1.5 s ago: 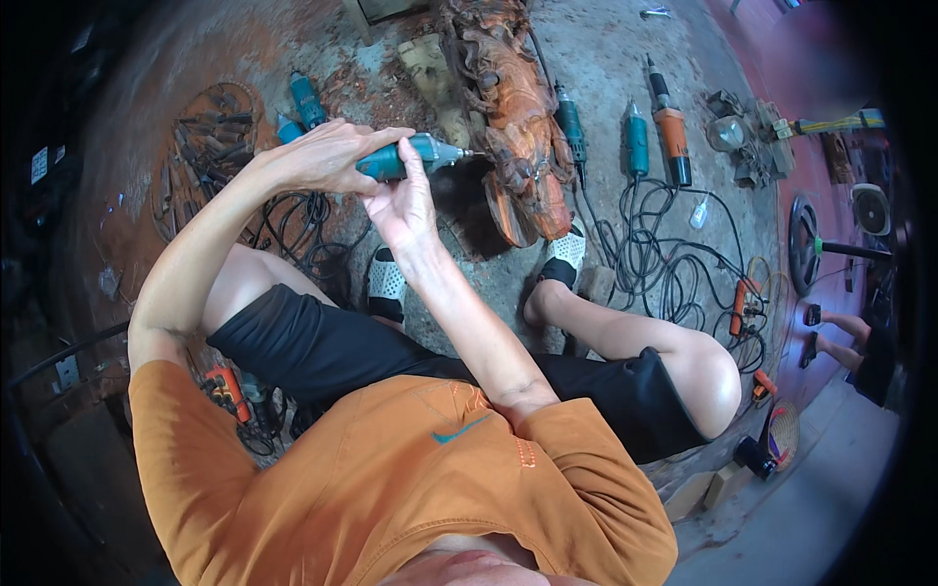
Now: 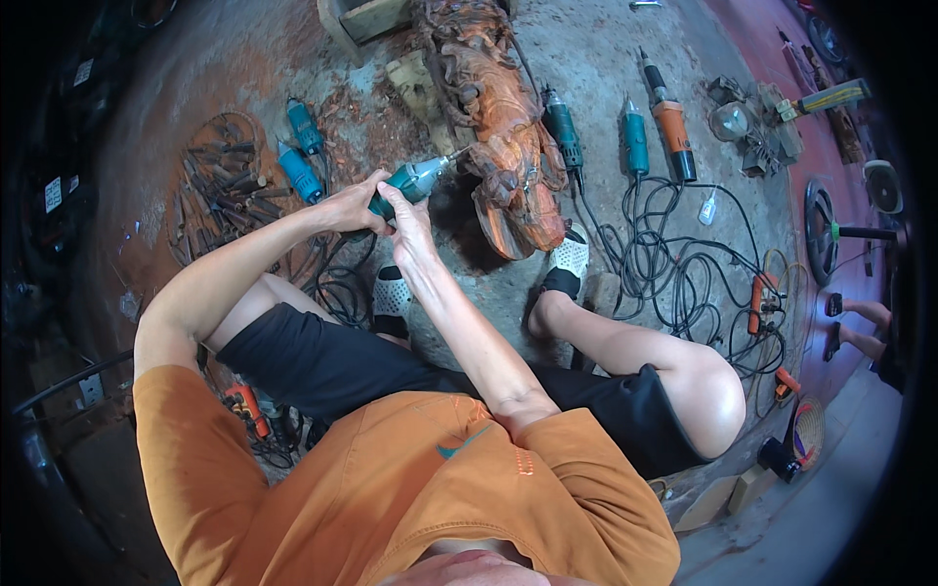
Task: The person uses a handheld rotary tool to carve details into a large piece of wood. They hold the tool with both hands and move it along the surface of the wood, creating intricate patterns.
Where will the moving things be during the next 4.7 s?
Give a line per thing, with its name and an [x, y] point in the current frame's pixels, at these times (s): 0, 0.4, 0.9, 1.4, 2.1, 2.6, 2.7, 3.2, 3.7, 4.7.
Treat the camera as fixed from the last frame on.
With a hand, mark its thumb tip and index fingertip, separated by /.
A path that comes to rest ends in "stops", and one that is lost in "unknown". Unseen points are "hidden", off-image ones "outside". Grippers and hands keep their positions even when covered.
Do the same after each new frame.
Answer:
teal rotary tool: [407, 186] [385, 162] [387, 147] [386, 140] [384, 144] [387, 147] [387, 148] [385, 149] [394, 153] [398, 166]
left hand: [383, 232]/[390, 179] [354, 205]/[381, 136] [349, 183]/[380, 120] [352, 175]/[384, 115] [348, 183]/[383, 122] [351, 186]/[389, 123] [350, 186]/[389, 123] [349, 186]/[387, 123] [355, 188]/[396, 127] [356, 201]/[397, 138]
right hand: [383, 185]/[399, 177] [382, 152]/[369, 148] [402, 138]/[377, 132] [405, 129]/[375, 123] [406, 134]/[376, 130] [411, 137]/[379, 133] [412, 137]/[380, 132] [407, 137]/[375, 133] [418, 141]/[386, 137] [422, 151]/[392, 147]

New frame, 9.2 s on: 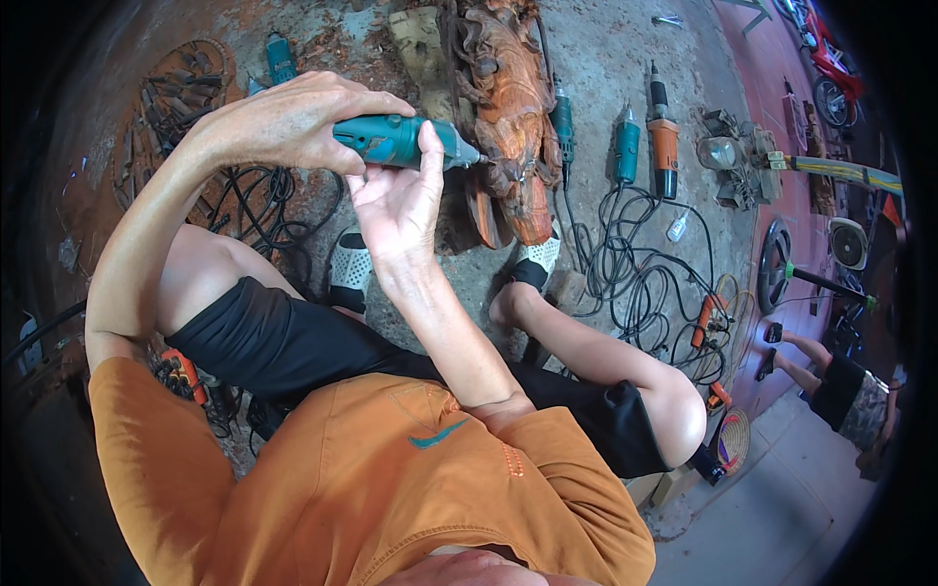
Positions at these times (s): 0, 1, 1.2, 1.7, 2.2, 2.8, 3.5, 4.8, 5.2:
left hand: [346, 173]/[399, 109] [353, 176]/[412, 116] [354, 177]/[412, 116] [355, 175]/[419, 113] [347, 180]/[406, 110] [359, 175]/[409, 113] [353, 170]/[409, 111] [335, 175]/[389, 116] [342, 174]/[399, 116]

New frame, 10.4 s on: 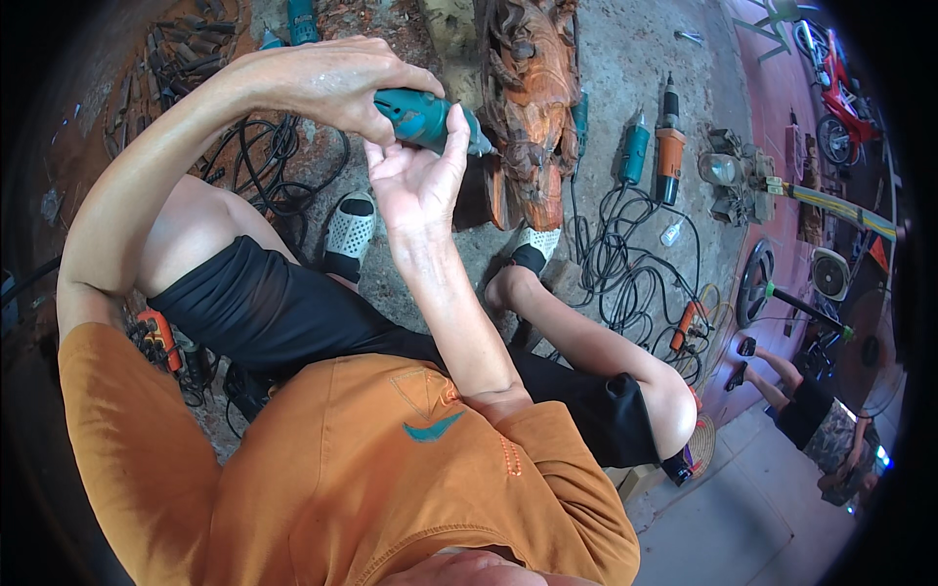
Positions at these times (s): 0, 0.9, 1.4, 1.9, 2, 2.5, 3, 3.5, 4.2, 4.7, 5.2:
teal rotary tool: [428, 122] [432, 128] [433, 129] [438, 134] [438, 134] [430, 130] [433, 136] [444, 154] [451, 179] [456, 183] [466, 188]
left hand: [373, 136]/[426, 93] [377, 139]/[433, 98] [379, 139]/[436, 99] [382, 145]/[436, 107] [383, 147]/[436, 106] [376, 144]/[429, 98] [389, 141]/[442, 102] [379, 179]/[453, 122] [402, 218]/[460, 153] [413, 229]/[470, 159] [422, 230]/[479, 164]
right hand: [465, 108]/[419, 94] [467, 114]/[421, 102] [469, 118]/[424, 104] [472, 121]/[427, 108] [472, 121]/[428, 108] [465, 117]/[419, 103] [469, 121]/[425, 106] [491, 150]/[440, 125] [485, 158]/[456, 148] [491, 157]/[452, 145] [503, 164]/[469, 152]

